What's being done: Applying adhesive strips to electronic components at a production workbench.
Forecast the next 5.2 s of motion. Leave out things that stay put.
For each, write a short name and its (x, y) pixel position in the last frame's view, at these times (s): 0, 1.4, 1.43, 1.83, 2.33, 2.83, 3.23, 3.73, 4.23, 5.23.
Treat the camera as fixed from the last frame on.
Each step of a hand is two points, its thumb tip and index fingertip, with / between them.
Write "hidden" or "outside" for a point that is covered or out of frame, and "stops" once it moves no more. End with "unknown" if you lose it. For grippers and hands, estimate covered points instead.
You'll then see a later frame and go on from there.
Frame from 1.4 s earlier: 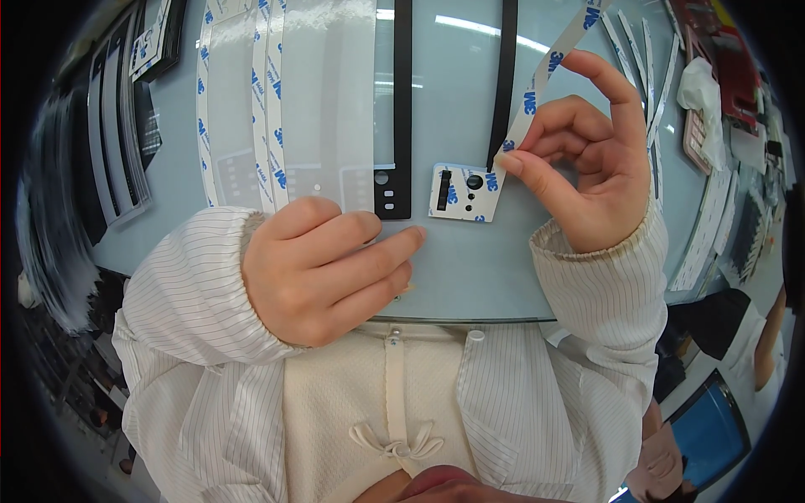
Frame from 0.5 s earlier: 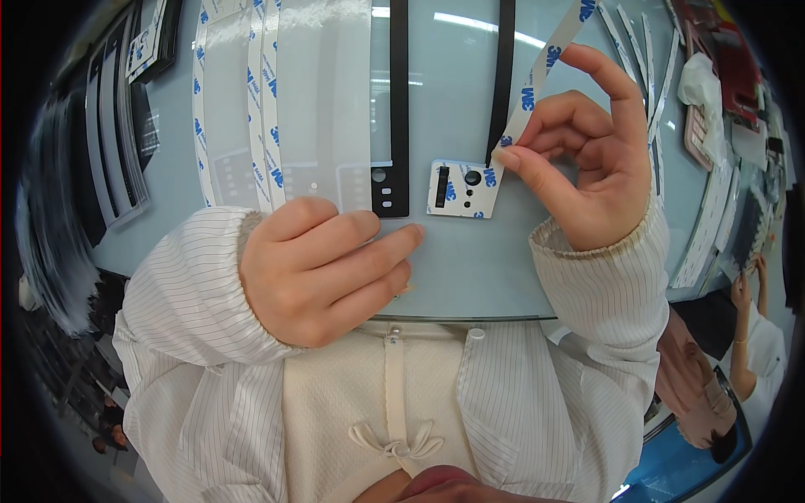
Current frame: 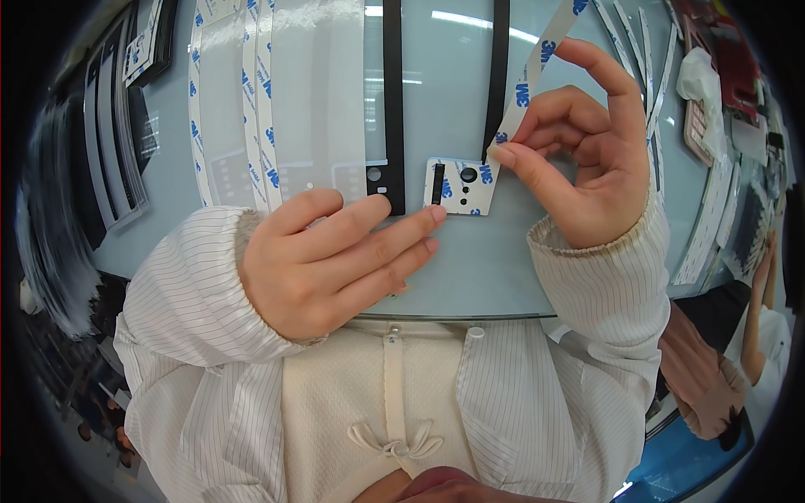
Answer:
white L-shaped 3M adhesive strip: (512, 119) (506, 125) (506, 125) (503, 128) (493, 130) (495, 124) (496, 118) (491, 107) (491, 107) (519, 116)
black L-shaped panel: (494, 106) (498, 107) (497, 107) (491, 107) (491, 107) (491, 107) (491, 107) (491, 107) (491, 107) (519, 116)
left hand: (378, 258)/(404, 233) (399, 307)/(438, 263) (399, 309)/(438, 265) (399, 312)/(437, 269) (397, 313)/(430, 269) (391, 312)/(433, 269) (393, 309)/(435, 266) (383, 305)/(440, 266) (382, 304)/(437, 268) (269, 58)/outside
right hand: (506, 155)/(557, 44) (497, 168)/(536, 86) (495, 170)/(533, 90) (489, 173)/(529, 100) (500, 153)/(526, 108) (514, 109)/(528, 97) (519, 96)/(532, 84) (480, 160)/(497, 64) (483, 29)/outside (461, 246)/(482, 179)

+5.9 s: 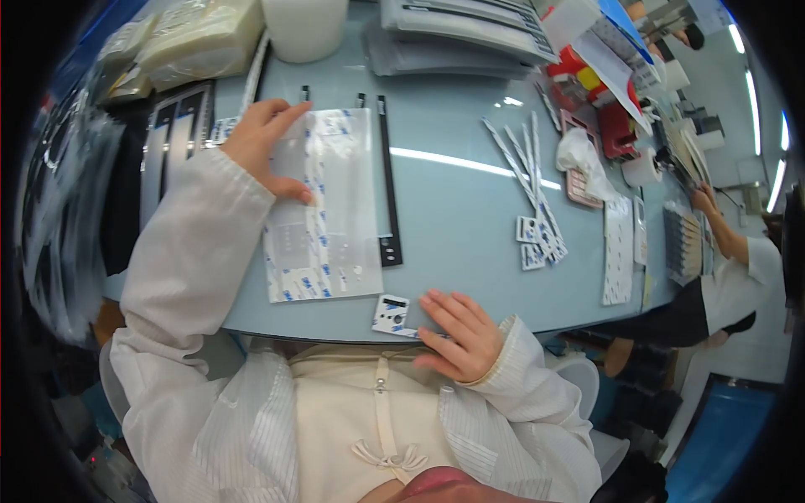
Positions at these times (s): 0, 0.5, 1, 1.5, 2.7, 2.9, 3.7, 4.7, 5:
white L-shaped 3M adhesive strip: (413, 333) (568, 272) (541, 208) hidden hidden hidden hidden hidden hidden
black L-shaped panel: (413, 333) (568, 272) (541, 208) hidden hidden hidden hidden hidden hidden
translucent backing sheet with adhesive strips: (321, 204) (316, 213) (356, 246) (380, 267) (381, 276) (384, 277) (388, 272) (345, 259) (355, 229)
white L-shaped 3M adhesive strip: (311, 214) (311, 214) (311, 214) (311, 214) (311, 214) (311, 214) (372, 285) (349, 258) (364, 249)
left hand: (296, 198)/(306, 104) (284, 149)/(287, 103) (334, 185)/(344, 152) (367, 219)/(379, 162) (353, 253)/(379, 171) (351, 250)/(374, 169) (347, 248)/(376, 217) (342, 231)/(355, 218) (345, 230)/(360, 216)
right hand: (424, 354)/(431, 334) (549, 296)/(546, 288) (572, 205)/(564, 185) (414, 196)/(412, 180) (394, 227)/(393, 224) (405, 225)/(405, 218) (413, 224)/(423, 215) (434, 180)/(440, 148) (379, 255)/(384, 221)

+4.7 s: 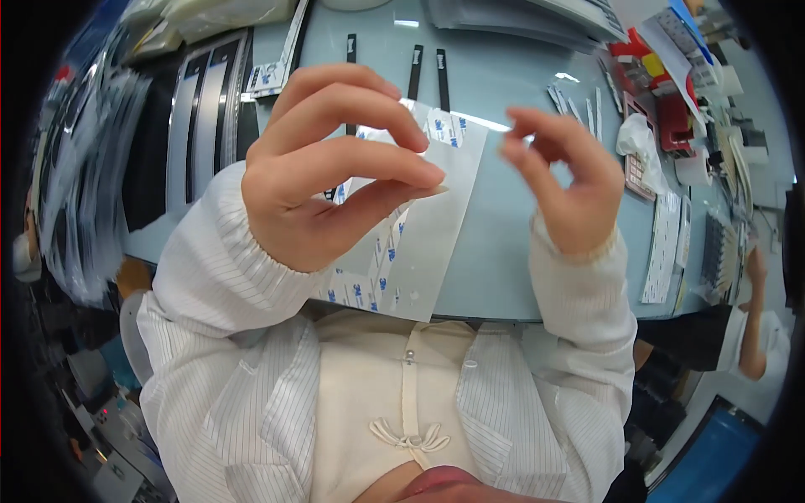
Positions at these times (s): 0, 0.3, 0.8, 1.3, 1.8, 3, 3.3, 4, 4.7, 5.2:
translucent backing sheet with adhesive strips: (402, 224) (419, 189) (412, 209) (443, 177) (438, 157) (443, 153) (443, 151) (352, 96) (281, 146) (281, 146)
white L-shaped 3M adhesive strip: (398, 220) (413, 214) (473, 194) (486, 171) (511, 197) (503, 147) (520, 150) (598, 139) (571, 114) (546, 137)
black L-shaped panel: (444, 91) (444, 91) (444, 91) (444, 91) (444, 91) (444, 91) (444, 91) (444, 91) (444, 91) (471, 160)
left hand: (398, 190)/(419, 177) (402, 190)/(426, 175) (421, 187)/(449, 145) (440, 165)/(415, 91) (420, 168)/(442, 137) (431, 185)/(439, 140) (431, 184)/(439, 139) (305, 160)/(316, 105) (356, 291)/(371, 227) (411, 290)/(436, 250)
right hand: (500, 145)/(511, 111) (432, 220)/(443, 184) (445, 192)/(449, 178) (493, 186)/(505, 169) (509, 210)/(528, 194) (464, 209)/(526, 135) (473, 212)/(549, 141) (548, 200)/(622, 136) (538, 163)/(584, 110) (520, 192)/(563, 129)

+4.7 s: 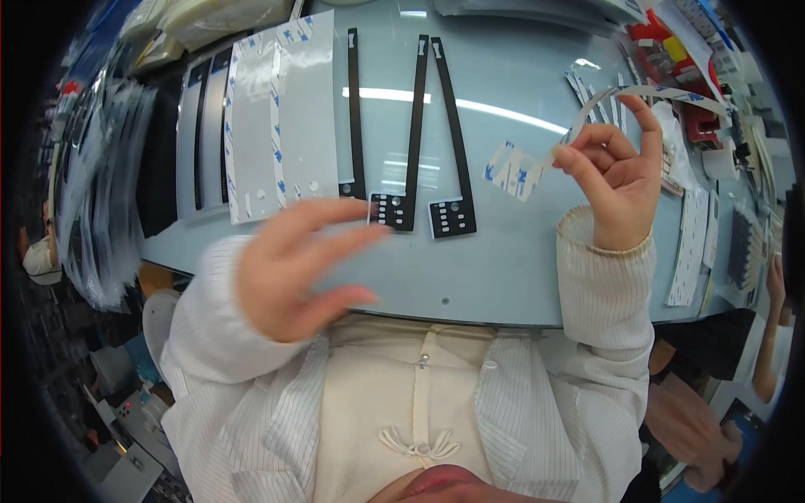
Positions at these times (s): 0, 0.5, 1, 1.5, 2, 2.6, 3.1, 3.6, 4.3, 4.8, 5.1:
white L-shaped 3M adhesive strip: (594, 101) (568, 127) (528, 145) (508, 150) (506, 148) (506, 148) (505, 148) (502, 149) stops
black L-shaped panel: (457, 138) (487, 153) (488, 164) stops
left hand: (365, 297)/(376, 232) (426, 294)/(452, 251) (415, 294)/(422, 281) (414, 294)/(416, 284) (416, 294)/(417, 282) (415, 293)/(419, 283) (416, 292)/(417, 282) (414, 292)/(417, 281) stops
right hand: (559, 156)/(607, 96) (541, 188)/(586, 118) (518, 211)/(542, 131) (503, 216)/(526, 130) (502, 212)/(524, 126) (502, 215)/(523, 125) (505, 212)/(528, 126) (503, 213)/(523, 126) stops

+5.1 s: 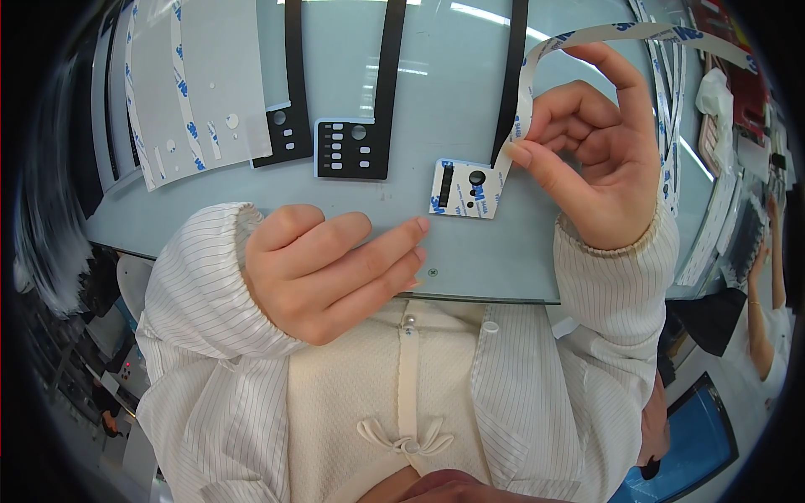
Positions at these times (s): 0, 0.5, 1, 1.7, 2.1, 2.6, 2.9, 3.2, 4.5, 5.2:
white L-shaped 3M adhesive strip: (528, 65) (530, 67) (533, 67) (531, 77) (530, 74) (536, 78) (531, 108) (529, 108) (518, 114) (524, 100)
black L-shaped panel: (509, 88) (509, 88) (509, 88) (509, 88) (509, 88) (509, 88) (525, 88) (524, 100) stops
left hand: (386, 260)/(395, 247) (397, 243)/(406, 233) (392, 244)/(412, 231) (393, 247)/(417, 230) (433, 297)/(468, 224) (437, 309)/(488, 198) (431, 327)/(466, 232) (429, 328)/(463, 237) unknown
right hand: (523, 151)/(564, 42) (523, 151)/(564, 42) (527, 154)/(566, 49) (520, 161)/(565, 66) (517, 159)/(563, 69) (523, 145)/(574, 64) (532, 116)/(556, 73) (531, 112)/(551, 89) (531, 97)/(547, 84) (548, 78)/(564, 60)

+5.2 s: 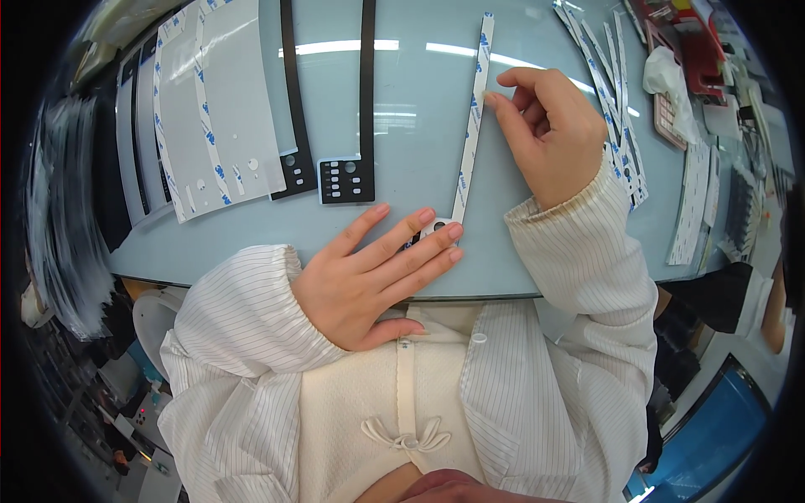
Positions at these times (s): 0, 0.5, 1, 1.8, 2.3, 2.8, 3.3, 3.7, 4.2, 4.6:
translucent backing sheet with adhesive strips: (214, 108) (214, 108) (214, 108) (214, 108) (214, 108) (210, 101) (85, 109) hidden (330, 204) (299, 232)
white L-shaped 3M adhesive strip: (474, 126) (474, 126) (474, 126) (472, 127) (481, 124) (473, 179) (618, 116) hidden hidden hidden
black L-shaped panel: (474, 126) (474, 126) (474, 126) (472, 127) (481, 124) (473, 179) (618, 116) hidden hidden hidden
right hand: (493, 101)/(502, 83) (491, 95)/(486, 52) (476, 99)/(480, 47) (425, 299)/(422, 250) (448, 256)/(441, 225) (487, 313)/(476, 304) (589, 222)/(610, 205) (469, 264)/(473, 120) (503, 158)/(486, 125) (404, 109)/(391, 63)

